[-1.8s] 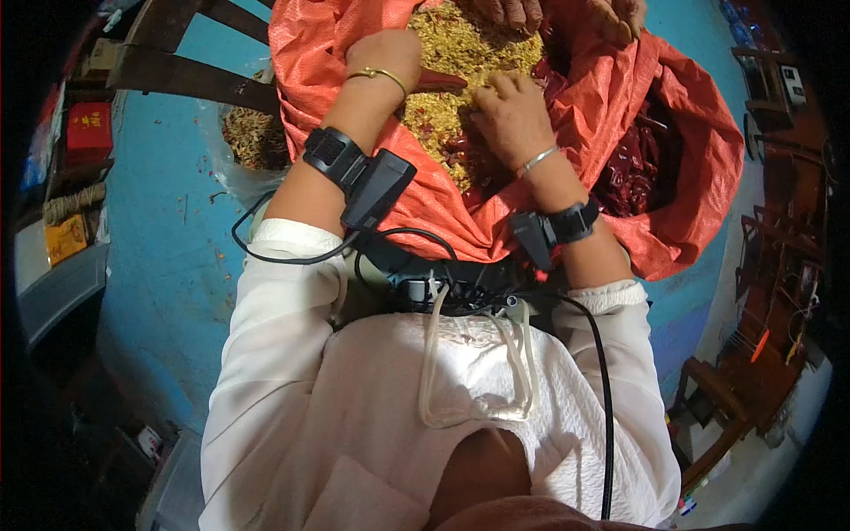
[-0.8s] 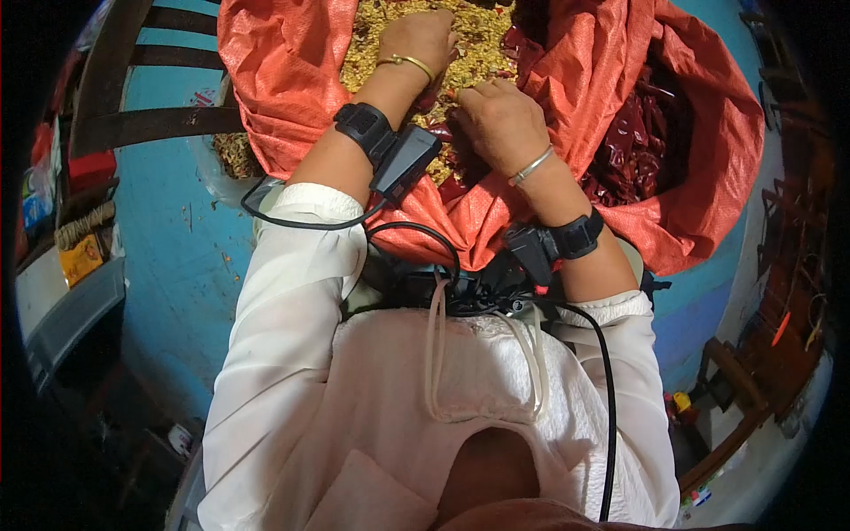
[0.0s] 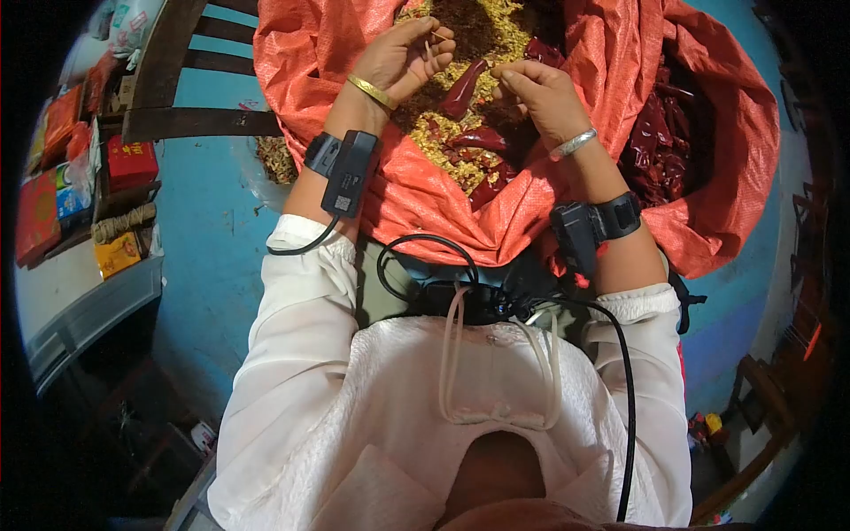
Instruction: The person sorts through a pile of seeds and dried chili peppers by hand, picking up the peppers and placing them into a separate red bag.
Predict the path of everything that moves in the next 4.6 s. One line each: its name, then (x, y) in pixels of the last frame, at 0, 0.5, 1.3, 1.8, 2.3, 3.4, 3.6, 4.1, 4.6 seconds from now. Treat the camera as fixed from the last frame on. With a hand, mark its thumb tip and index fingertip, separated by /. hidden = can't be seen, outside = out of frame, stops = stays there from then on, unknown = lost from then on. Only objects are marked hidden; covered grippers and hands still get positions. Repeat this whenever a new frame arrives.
left hand: (426, 20)/(439, 26) (390, 10)/(401, 19) (426, 21)/(413, 19) (456, 32)/(469, 43) (449, 53)/(441, 68) (247, 144)/(247, 148) (277, 147)/(284, 148) (426, 88)/(422, 73) (432, 76)/(436, 66)
right hand: (505, 71)/(493, 72) (501, 77)/(488, 79) (495, 84)/(486, 85) (494, 79)/(485, 84) (488, 94)/(476, 96) (450, 127)/(448, 123) (445, 156)/(443, 144) (471, 145)/(467, 133) (516, 121)/(522, 105)

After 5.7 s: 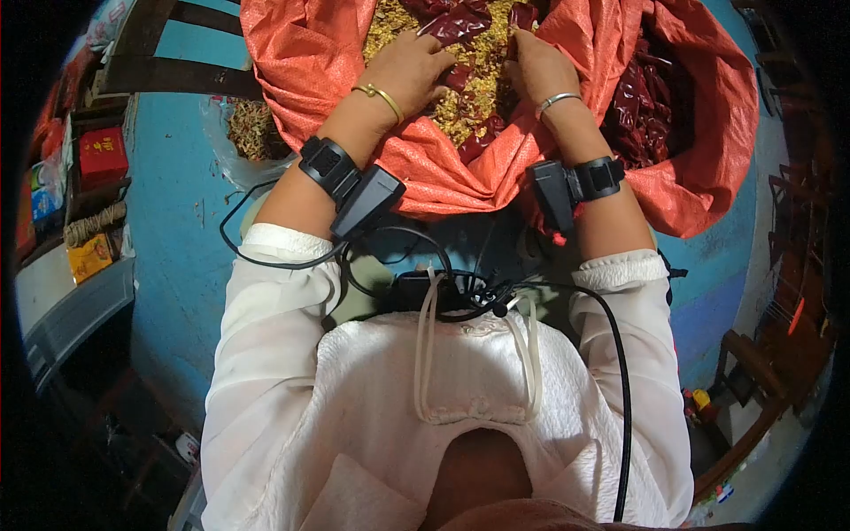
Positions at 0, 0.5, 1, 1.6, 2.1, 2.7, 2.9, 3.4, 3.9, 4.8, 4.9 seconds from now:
tapered dried red chili pepper: (454, 77) (420, 54) (436, 50) hidden hidden hidden hidden hidden hidden hidden hidden
red woven sack of chilies: (675, 113) (675, 113) (675, 113) (660, 150) (636, 140) (640, 128) (637, 125) (655, 159) stops
broad dried red chili pepper: hidden hidden hidden hidden (612, 94) (602, 87) (596, 91) (608, 130) outside hidden hidden
left hand: (444, 76)/(449, 59) (391, 57)/(388, 53) (419, 60)/(413, 49) (598, 186)/(610, 173) (559, 134)/(529, 100) (548, 134)/(525, 116) (550, 132)/(530, 118) (588, 146)/(575, 128) outside (570, 97)/(564, 93) (567, 93)/(561, 86)
right hand: (515, 58)/(521, 43) (466, 76)/(462, 61) (626, 96)/(644, 86) (615, 111)/(633, 95) (616, 120)/(633, 97) (597, 108)/(615, 104) (589, 111)/(603, 110) (584, 151)/(580, 149) (645, 116)/(636, 111) (605, 101)/(614, 89) (605, 105)/(612, 89)

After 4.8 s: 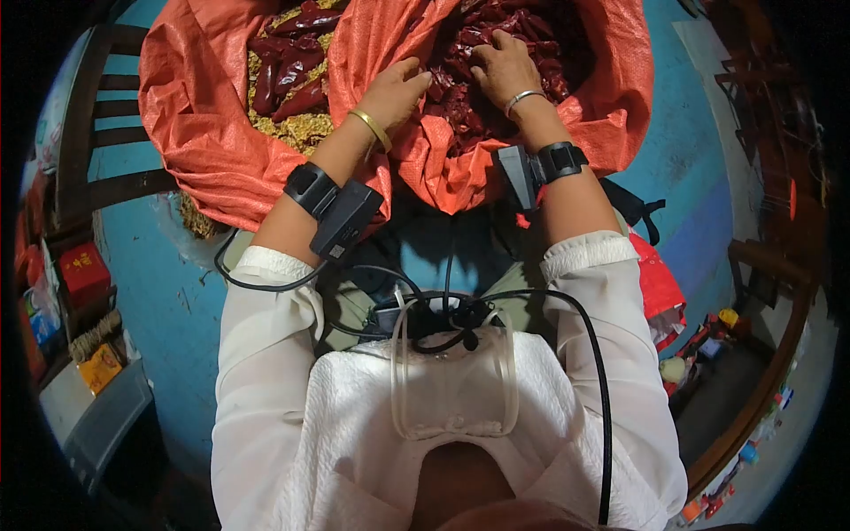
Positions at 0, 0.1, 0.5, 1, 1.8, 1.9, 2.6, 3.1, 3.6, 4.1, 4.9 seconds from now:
dried red chili pepper: hidden hidden hidden (430, 67) (431, 76) (431, 76) (448, 73) (291, 31) hidden hidden hidden
dried red chili pepper: hidden hidden hidden hidden hidden hidden hidden hidden hidden (484, 53) (405, 54)
left hand: (430, 77)/(430, 76) (425, 74)/(424, 71) (421, 63)/(419, 61) (433, 73)/(435, 83) (429, 77)/(434, 74) (427, 76)/(432, 73) (430, 78)/(433, 73) (271, 25)/(279, 23) (471, 102)/(480, 94) (419, 54)/(422, 61) (417, 69)/(419, 74)
right hand: (474, 64)/(479, 49) (479, 68)/(480, 50) (494, 81)/(497, 59) (448, 121)/(439, 105) (477, 112)/(468, 83) (477, 106)/(468, 83) (490, 61)/(494, 48) (490, 63)/(494, 52) (478, 63)/(481, 49) (489, 64)/(487, 56) (490, 91)/(489, 70)

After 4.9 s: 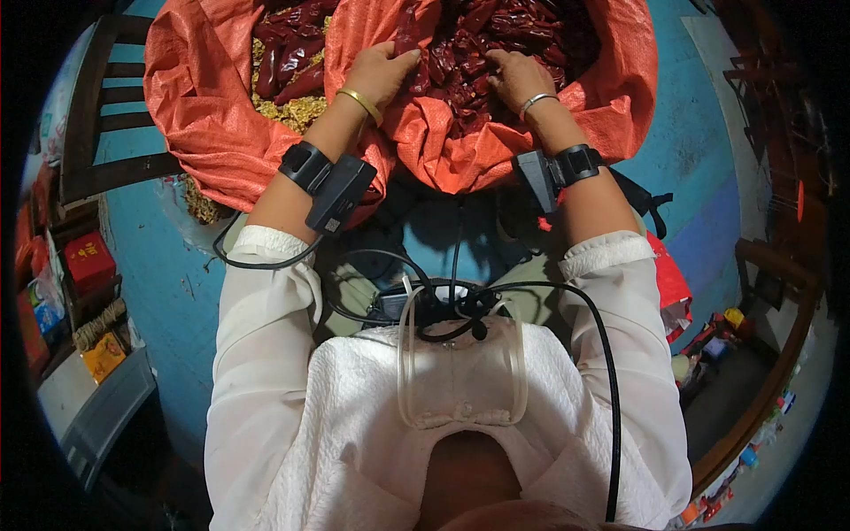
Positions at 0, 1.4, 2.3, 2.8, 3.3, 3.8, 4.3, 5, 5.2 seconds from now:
left hand: (418, 52)/(421, 57) (421, 59)/(426, 70) (383, 16)/(392, 5) (449, 76)/(445, 70) (439, 72)/(435, 72) (443, 70)/(444, 70) (440, 69)/(442, 70) (443, 64)/(443, 67) (443, 63)/(444, 68)
right hand: (494, 75)/(493, 55) (486, 26)/(487, 22) (474, 56)/(474, 60) (493, 43)/(495, 34) (543, 49)/(567, 45) (517, 39)/(520, 24) (533, 74)/(538, 50) (543, 30)/(540, 29) (541, 31)/(539, 29)

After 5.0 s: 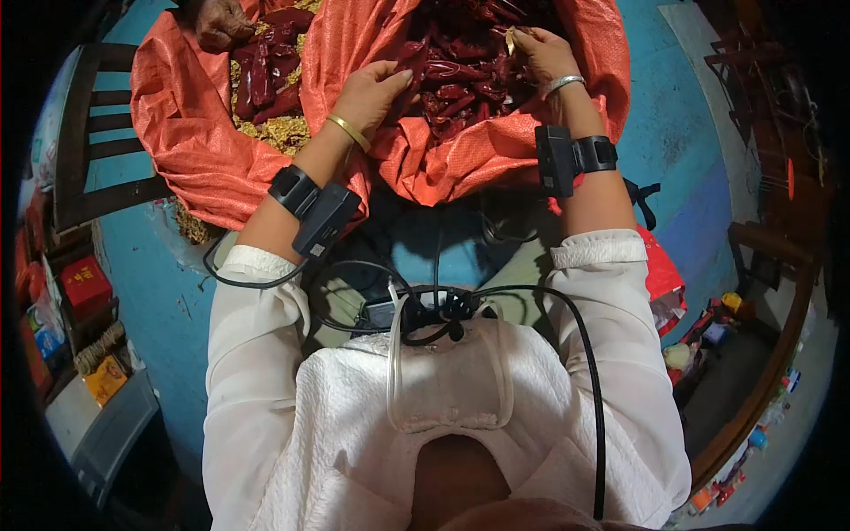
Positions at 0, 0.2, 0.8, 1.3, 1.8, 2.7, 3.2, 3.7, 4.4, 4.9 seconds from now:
dried red chili pepper: (413, 60) (420, 59) (432, 63) (286, 26) hidden hidden hidden hidden hidden hidden
left hand: (412, 73)/(413, 76) (413, 72)/(414, 77) (427, 77)/(426, 59) (285, 31)/(273, 15) (427, 88)/(431, 70) (418, 96)/(406, 79) (413, 81)/(403, 66) (412, 86)/(412, 69) (411, 85)/(407, 73) (410, 78)/(406, 65)
right hand: (512, 31)/(509, 30) (510, 32)/(508, 30) (482, 66)/(484, 48) (473, 69)/(476, 62) (461, 57)/(461, 46) (448, 122)/(436, 118) (445, 101)/(440, 94) (484, 90)/(481, 85) (440, 119)/(427, 109) (511, 55)/(510, 40)

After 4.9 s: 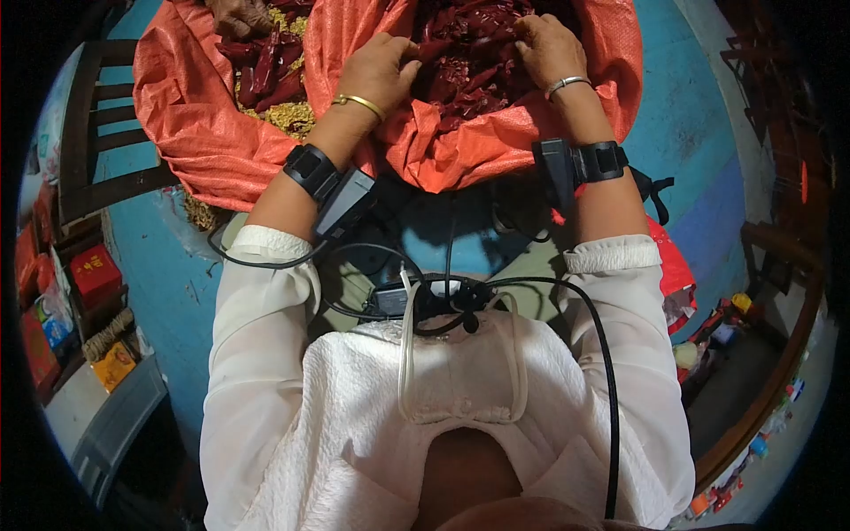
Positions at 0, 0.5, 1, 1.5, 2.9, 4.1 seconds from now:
left hand: (414, 63)/(411, 49) (417, 72)/(418, 60) (421, 51)/(421, 45) (415, 50)/(414, 39) (346, 31)/(348, 22) (413, 47)/(413, 39)
right hand: (520, 40)/(518, 24) (493, 58)/(486, 45) (487, 30)/(483, 25) (473, 33)/(470, 34) (459, 53)/(462, 41) (463, 26)/(453, 15)

